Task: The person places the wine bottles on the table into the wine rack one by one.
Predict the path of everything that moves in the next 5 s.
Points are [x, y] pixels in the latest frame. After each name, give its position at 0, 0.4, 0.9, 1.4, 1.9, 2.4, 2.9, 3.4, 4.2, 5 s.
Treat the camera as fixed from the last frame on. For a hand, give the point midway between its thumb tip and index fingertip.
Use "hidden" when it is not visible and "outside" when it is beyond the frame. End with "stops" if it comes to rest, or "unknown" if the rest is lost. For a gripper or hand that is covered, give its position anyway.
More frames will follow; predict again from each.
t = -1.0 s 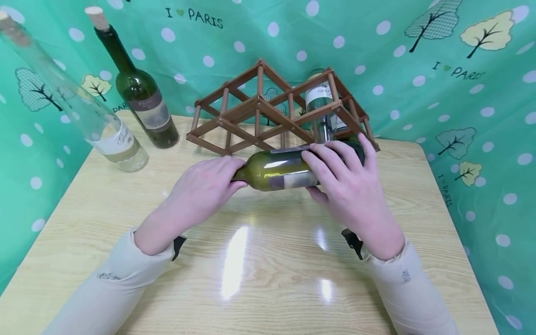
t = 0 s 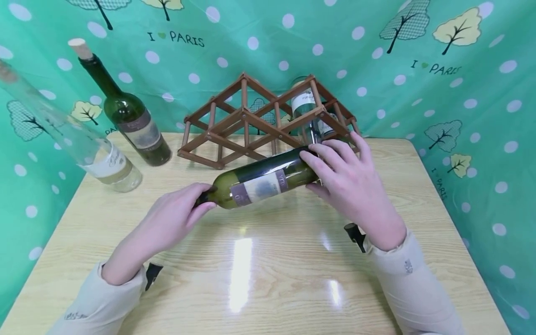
green wine bottle with purple label: [249, 184] [238, 192] [238, 196] [242, 193] [248, 191] [255, 194] [259, 190] [262, 189] [273, 184] [278, 174]
left hand: [210, 198] [201, 210] [204, 219] [210, 223] [221, 226] [232, 231] [238, 228] [245, 226] [268, 228] [277, 217]
right hand: [303, 170] [312, 165] [318, 161] [321, 161] [324, 159] [326, 160] [326, 160] [321, 166] [319, 168] [319, 170]

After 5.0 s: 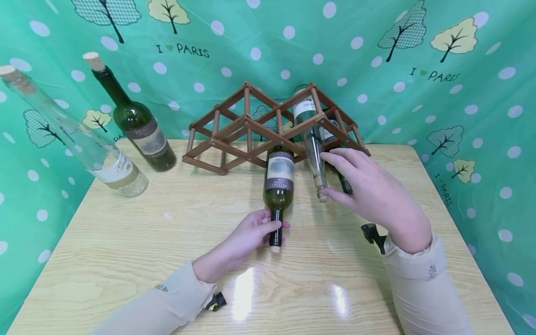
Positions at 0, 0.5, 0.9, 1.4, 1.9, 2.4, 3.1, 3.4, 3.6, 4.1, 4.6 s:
green wine bottle with purple label: [280, 180] [281, 173] [281, 169] [281, 164] [281, 160] [281, 156] [281, 150] stops
left hand: [279, 222] [282, 213] [283, 207] [283, 201] [285, 196] [285, 190] [284, 182] [283, 180] [283, 178] [284, 183] [271, 182]

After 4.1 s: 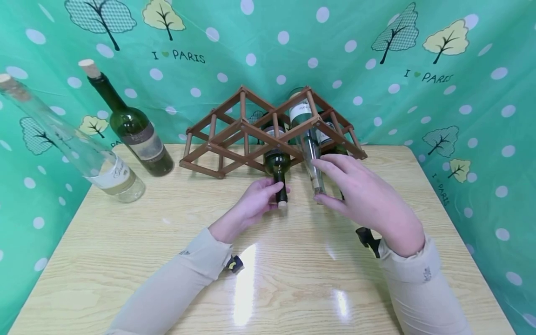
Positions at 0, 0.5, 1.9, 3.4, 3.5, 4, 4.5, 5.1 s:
left hand: [281, 186] [268, 185] [179, 152] [65, 145] [68, 145] [82, 147] [82, 147] [85, 143]

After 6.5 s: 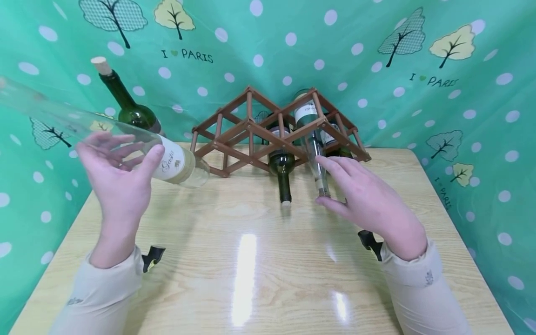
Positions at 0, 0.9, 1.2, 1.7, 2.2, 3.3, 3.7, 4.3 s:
tall clear wine bottle with white label: [119, 142] [157, 151] [179, 158] [203, 164] [220, 169] [235, 175] [237, 174] [248, 165]
left hand: [129, 138] [168, 147] [189, 153] [210, 162] [226, 168] [243, 176] [244, 175] [238, 174]
right hand: [314, 181] [315, 178] [313, 178] [303, 183] [293, 188] [287, 192] [287, 188] [299, 177]

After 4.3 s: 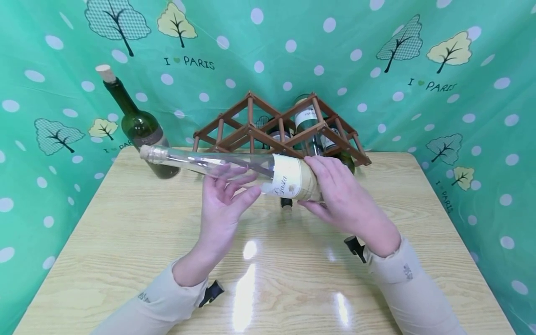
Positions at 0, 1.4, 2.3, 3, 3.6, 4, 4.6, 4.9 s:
tall clear wine bottle with white label: [250, 169] [266, 162] [270, 170] [265, 181] [261, 189] [258, 193] [251, 198] [247, 199]
left hand: [239, 178] [205, 173] [211, 170] [226, 181] [232, 191] [229, 197] [224, 203] [222, 205]
right hand: [300, 182] [320, 170] [321, 174] [314, 180] [308, 184] [304, 188] [300, 190] [298, 191]

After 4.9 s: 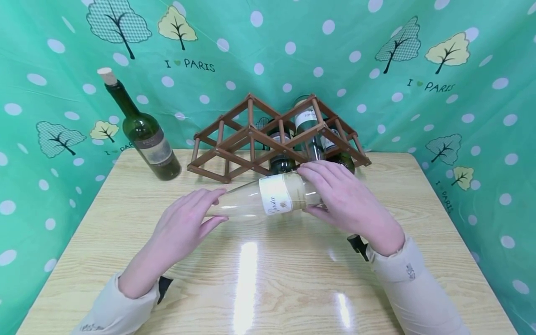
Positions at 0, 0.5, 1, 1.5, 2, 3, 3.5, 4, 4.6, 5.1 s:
tall clear wine bottle with white label: [248, 200] [242, 203] [231, 206] [219, 207] [213, 205] [209, 202] [213, 201] [222, 203] [231, 205] [236, 201]
left hand: [223, 206] [217, 211] [205, 216] [194, 220] [189, 220] [185, 218] [192, 220] [203, 227] [214, 234] [220, 232]

